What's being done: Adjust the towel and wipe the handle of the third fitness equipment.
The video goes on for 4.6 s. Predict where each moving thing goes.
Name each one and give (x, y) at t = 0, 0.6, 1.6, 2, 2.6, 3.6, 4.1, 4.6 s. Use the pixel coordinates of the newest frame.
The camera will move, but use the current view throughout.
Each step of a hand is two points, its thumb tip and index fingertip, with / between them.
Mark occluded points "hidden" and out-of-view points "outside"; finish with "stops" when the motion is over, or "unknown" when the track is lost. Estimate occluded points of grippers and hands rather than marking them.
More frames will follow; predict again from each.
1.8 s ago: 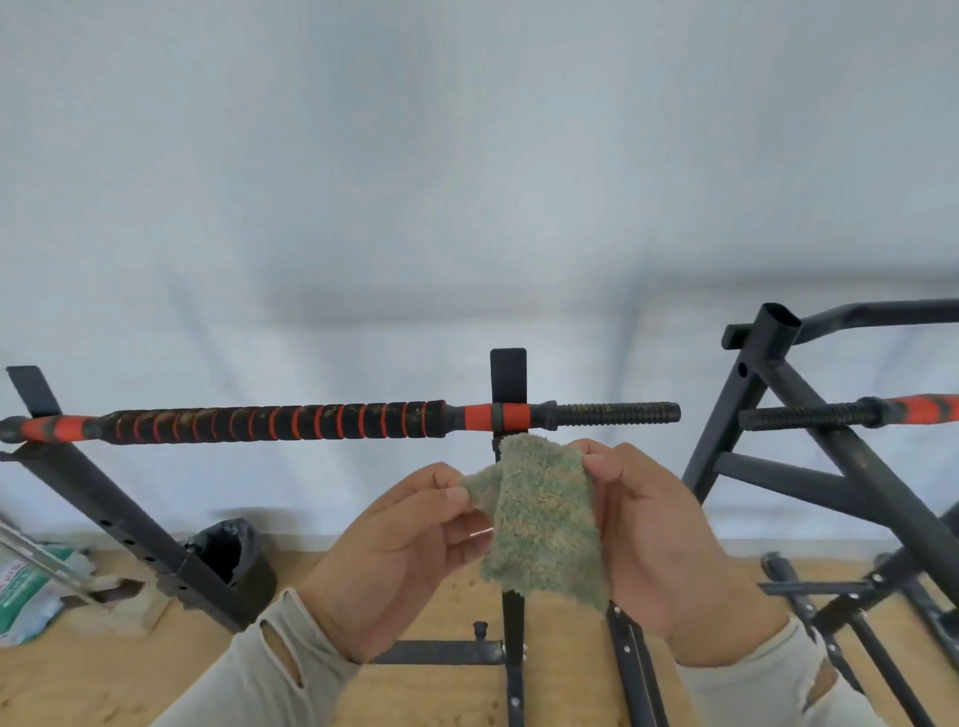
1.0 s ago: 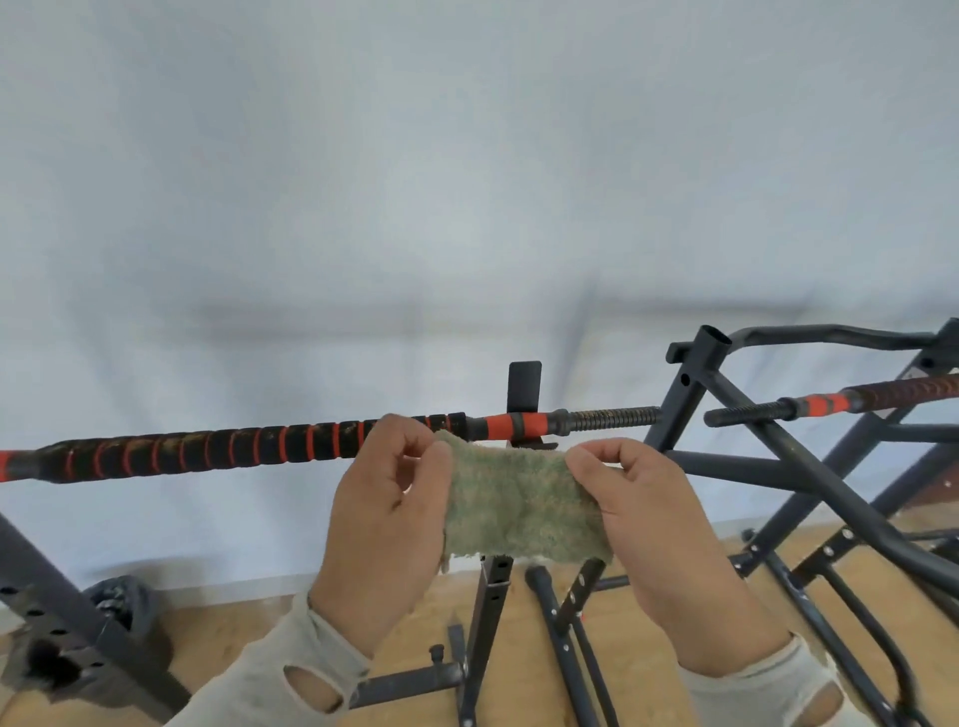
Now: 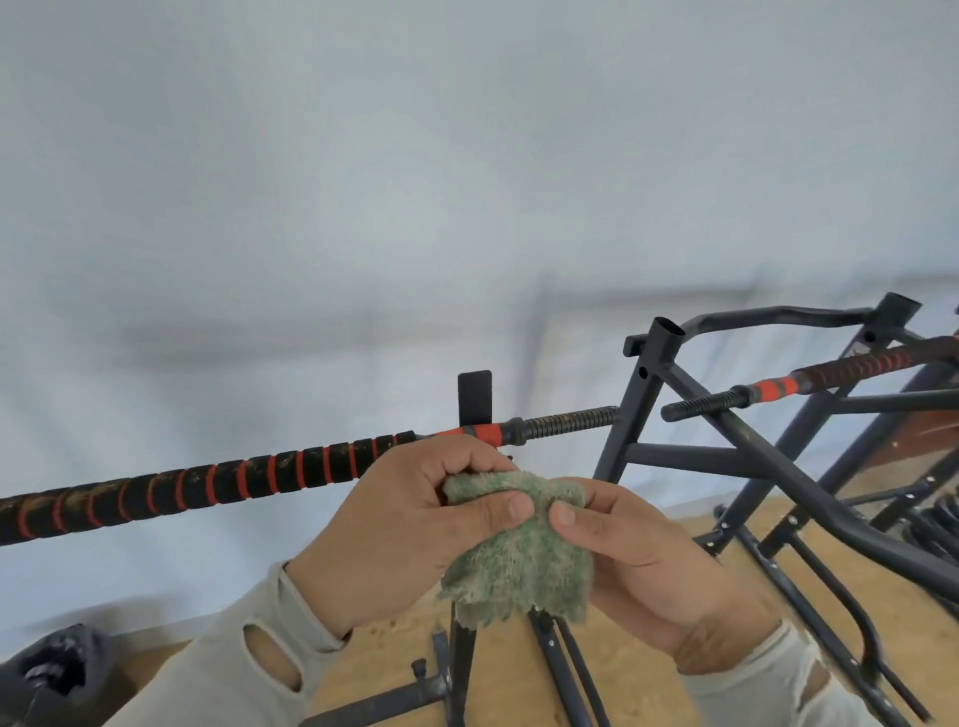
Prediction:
small green towel: (517, 552) (605, 353) (573, 415) (570, 412) (559, 428) (611, 390) (591, 429) (578, 427)
left hand: (526, 498)/(523, 492) (478, 414)/(456, 411) (490, 424)/(453, 431) stops
right hand: (538, 506)/(498, 497) (609, 352)/(586, 342) (574, 400)/(591, 425) (579, 407)/(594, 427) (533, 397)/(563, 415) (594, 357)/(626, 379) (546, 396)/(580, 412) (546, 400)/(579, 419)

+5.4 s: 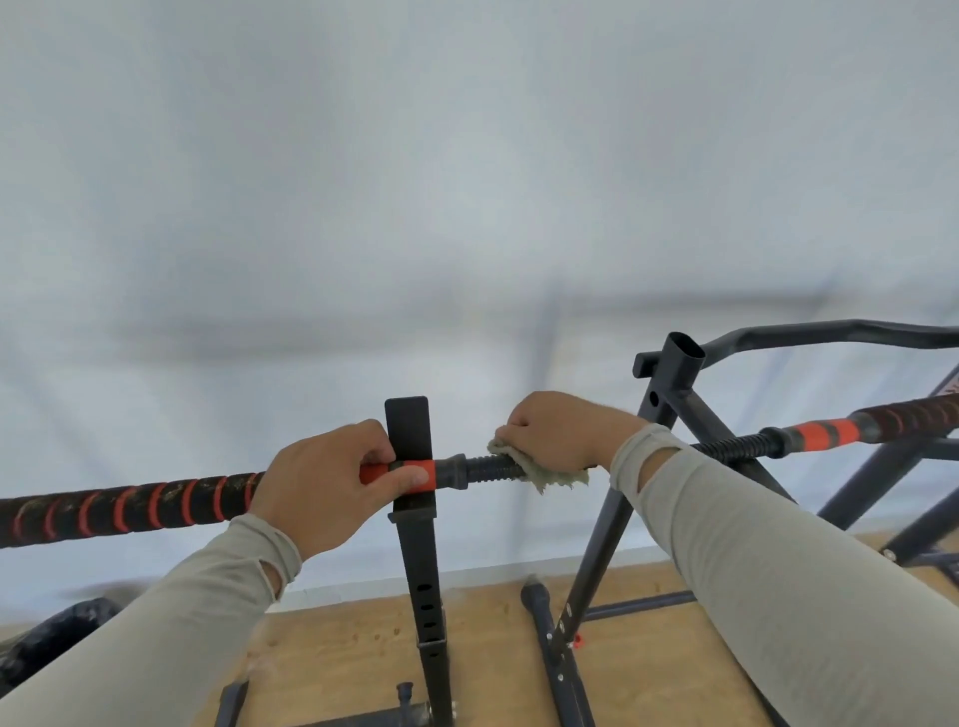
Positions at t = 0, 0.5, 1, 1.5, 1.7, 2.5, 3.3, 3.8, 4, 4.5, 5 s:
small green towel: (539, 471) (500, 474) (566, 463) (600, 426) (607, 416) (525, 473) (553, 449) (574, 430) (469, 440) (236, 552) (179, 539)
black and red barbell bar: (156, 505) (154, 505) (159, 505) (160, 504) (165, 504) (154, 505) (124, 508) (108, 513) (36, 521) outside (47, 518)
left hand: (419, 465)/(375, 469) (421, 466)/(378, 469) (416, 466)/(376, 467) (417, 467)/(376, 468) (419, 465)/(375, 468) (415, 470)/(378, 466) (419, 463)/(378, 466) (417, 465)/(379, 468) (379, 483)/(370, 460) outside (14, 533)/(52, 471)
right hand: (500, 430)/(538, 452) (473, 437)/(501, 467) (543, 427)/(581, 454) (576, 388)/(603, 411) (582, 370)/(612, 408) (514, 462)/(531, 482) (483, 457)/(477, 457) (593, 415)/(600, 434) (510, 383)/(464, 399) (270, 510)/(244, 499) (195, 514)/(204, 494)

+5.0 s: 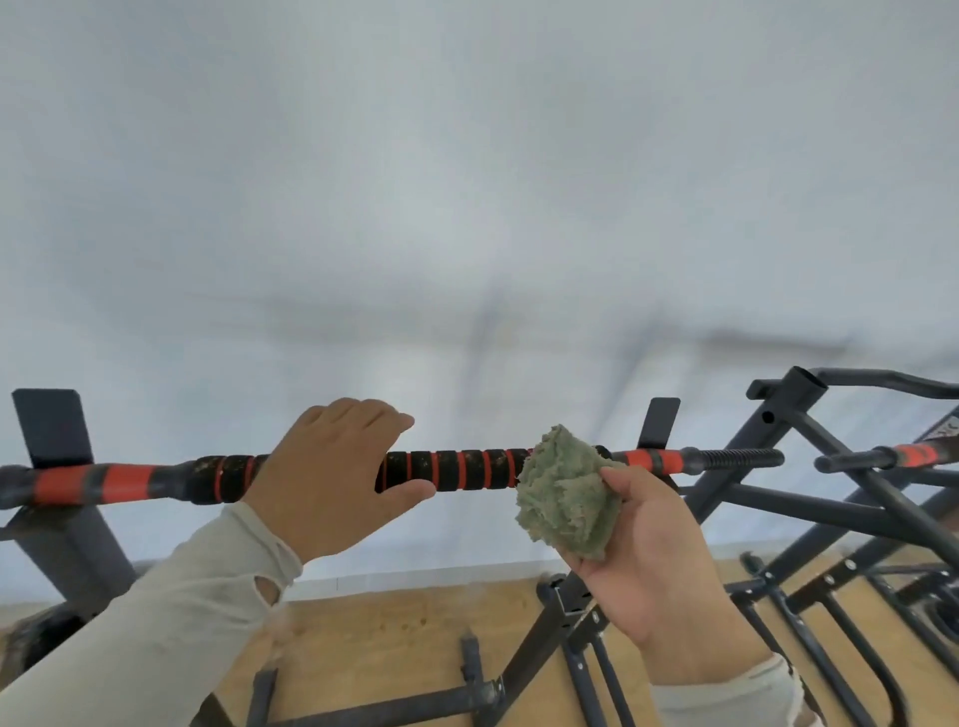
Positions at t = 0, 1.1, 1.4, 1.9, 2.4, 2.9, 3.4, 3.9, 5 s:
small green towel: (566, 493) (539, 463) (533, 460) (552, 454) (557, 454) (565, 442) (465, 447) (575, 425) (562, 440)
black and red barbell bar: (423, 471) (439, 468) (442, 468) (440, 468) (441, 468) (444, 469) (429, 471) stops
left hand: (426, 480)/(399, 431) (425, 472)/(386, 462) stops
right hand: (598, 473)/(573, 459) (532, 464)/(529, 428) (542, 461)/(528, 441) (529, 459)/(551, 435) (559, 472)/(566, 428) (583, 445)/(566, 462) (487, 479)/(466, 450) (589, 439)/(573, 441) (585, 456)/(573, 457)

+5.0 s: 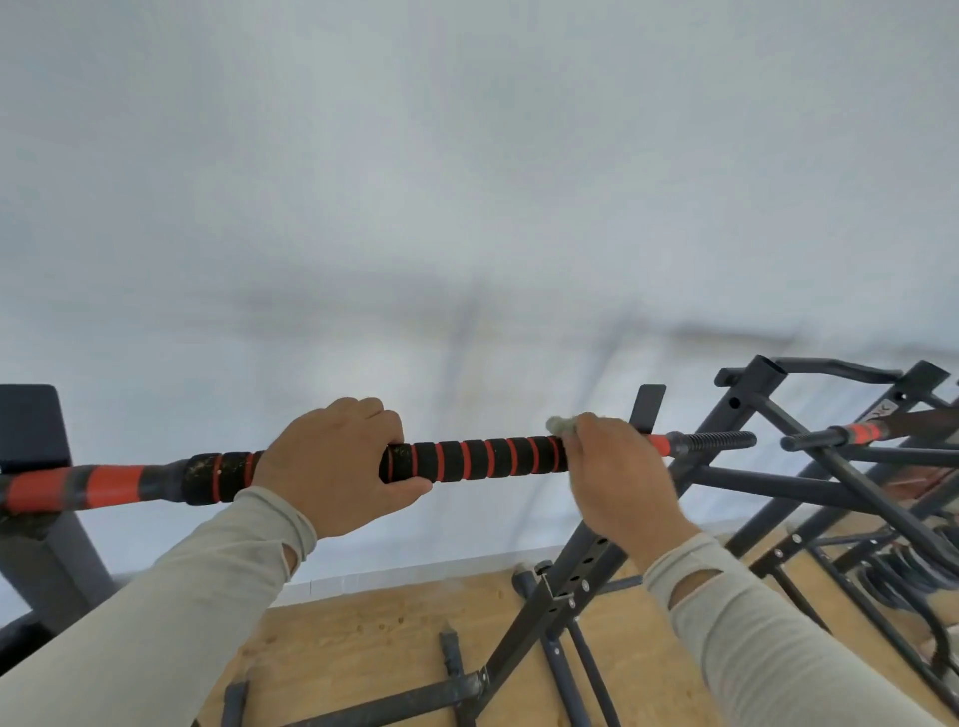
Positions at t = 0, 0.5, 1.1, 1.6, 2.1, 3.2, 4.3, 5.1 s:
small green towel: (560, 427) (435, 448) (525, 429) (525, 431) (522, 427) (418, 406) (374, 433) (223, 445)
black and red barbell bar: (437, 462) (426, 462) (431, 462) (434, 463) (389, 465) (389, 465) (389, 461) (381, 462)
left hand: (427, 478)/(392, 458) (426, 481)/(386, 467) (428, 483)/(390, 462) (406, 486)/(383, 415) (214, 482)/(187, 461) (199, 477)/(192, 458) (170, 471)/(156, 488) (173, 471)/(155, 485)
right hand: (583, 443)/(571, 444) (461, 461)/(448, 463) (535, 436)/(543, 451) (541, 430)/(525, 443) (533, 427)/(518, 443) (423, 415)/(412, 419) (416, 470)/(376, 439) (243, 495)/(212, 473)

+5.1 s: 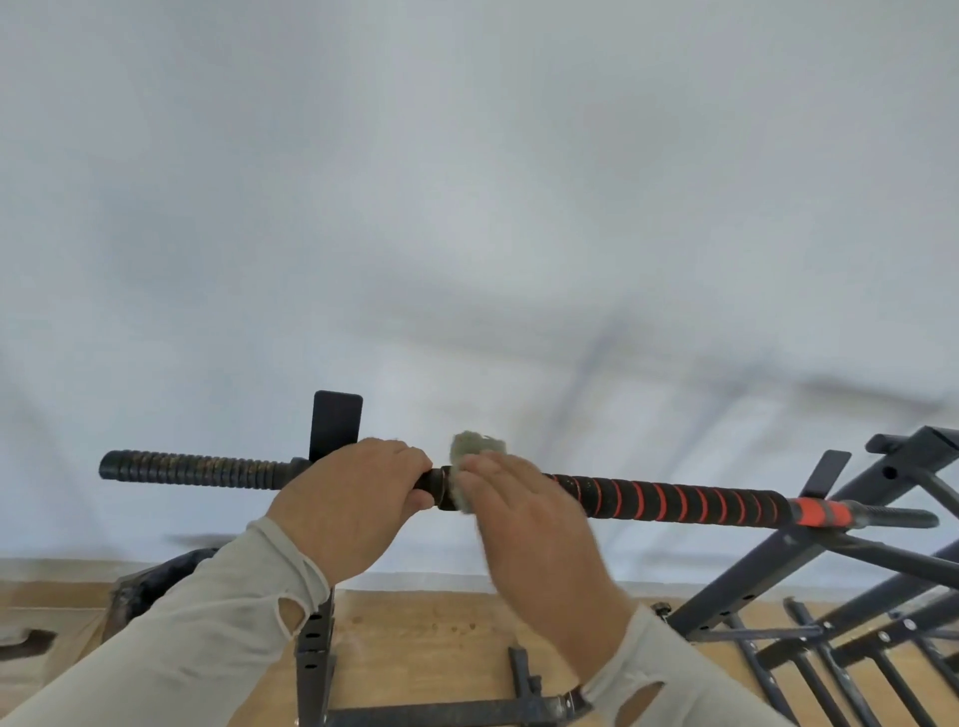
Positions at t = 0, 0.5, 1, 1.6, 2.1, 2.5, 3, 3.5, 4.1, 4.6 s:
small green towel: (472, 460) (540, 448) (613, 465) (535, 459) (566, 467) (593, 519) (532, 451) (632, 507) (531, 493) (587, 434)
left hand: (439, 478)/(423, 488) (439, 476)/(429, 483) (442, 479)/(426, 488) (441, 481)/(435, 479) (482, 523)/(467, 452) (498, 511)/(484, 484) (496, 515)/(483, 481) (500, 517)/(484, 484) (486, 495)/(470, 463) (446, 489)/(446, 445)
right hand: (489, 507)/(463, 483) (523, 481)/(512, 489) (647, 485)/(611, 472) (545, 498)/(517, 486) (576, 464)/(565, 477) (608, 550)/(586, 541) (553, 441)/(534, 452) (663, 472)/(643, 495) (535, 551)/(517, 528) (625, 414)/(601, 421)

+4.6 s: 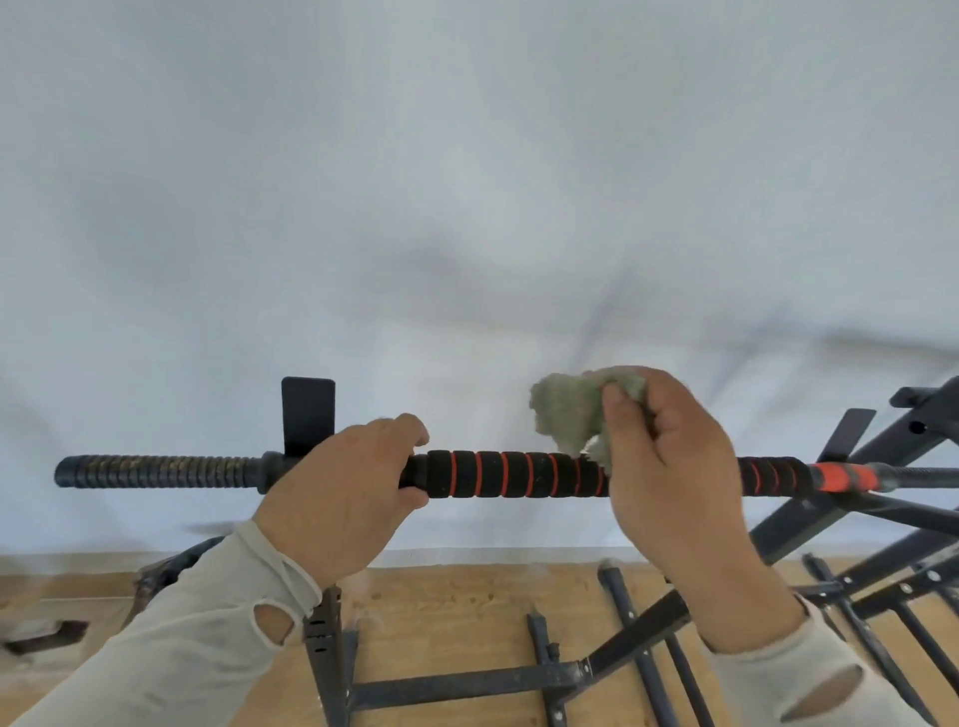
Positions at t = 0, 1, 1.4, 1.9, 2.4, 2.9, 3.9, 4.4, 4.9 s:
small green towel: (578, 409) (706, 505) (566, 462) (797, 445) (554, 443) (554, 462) (538, 461) (690, 449) (750, 455)
black and red barbell bar: (629, 475) (627, 472) (649, 473) (657, 474) (656, 471) (636, 470) (630, 472) (617, 473) (611, 473)
left hand: (432, 475)/(430, 428) (492, 478)/(487, 407) (519, 504)/(503, 459) (545, 497)/(514, 461) (544, 462)/(488, 467) (525, 492)/(495, 470) (516, 496)/(494, 448) (468, 474)/(460, 460) (486, 479)/(450, 455)
right hand: (620, 384)/(593, 393) (751, 476)/(714, 480) (572, 471)/(560, 449) (830, 468)/(801, 458) (535, 471)/(530, 435) (583, 489)/(560, 451) (548, 485)/(534, 440) (734, 503)/(712, 456) (738, 495)/(755, 461)

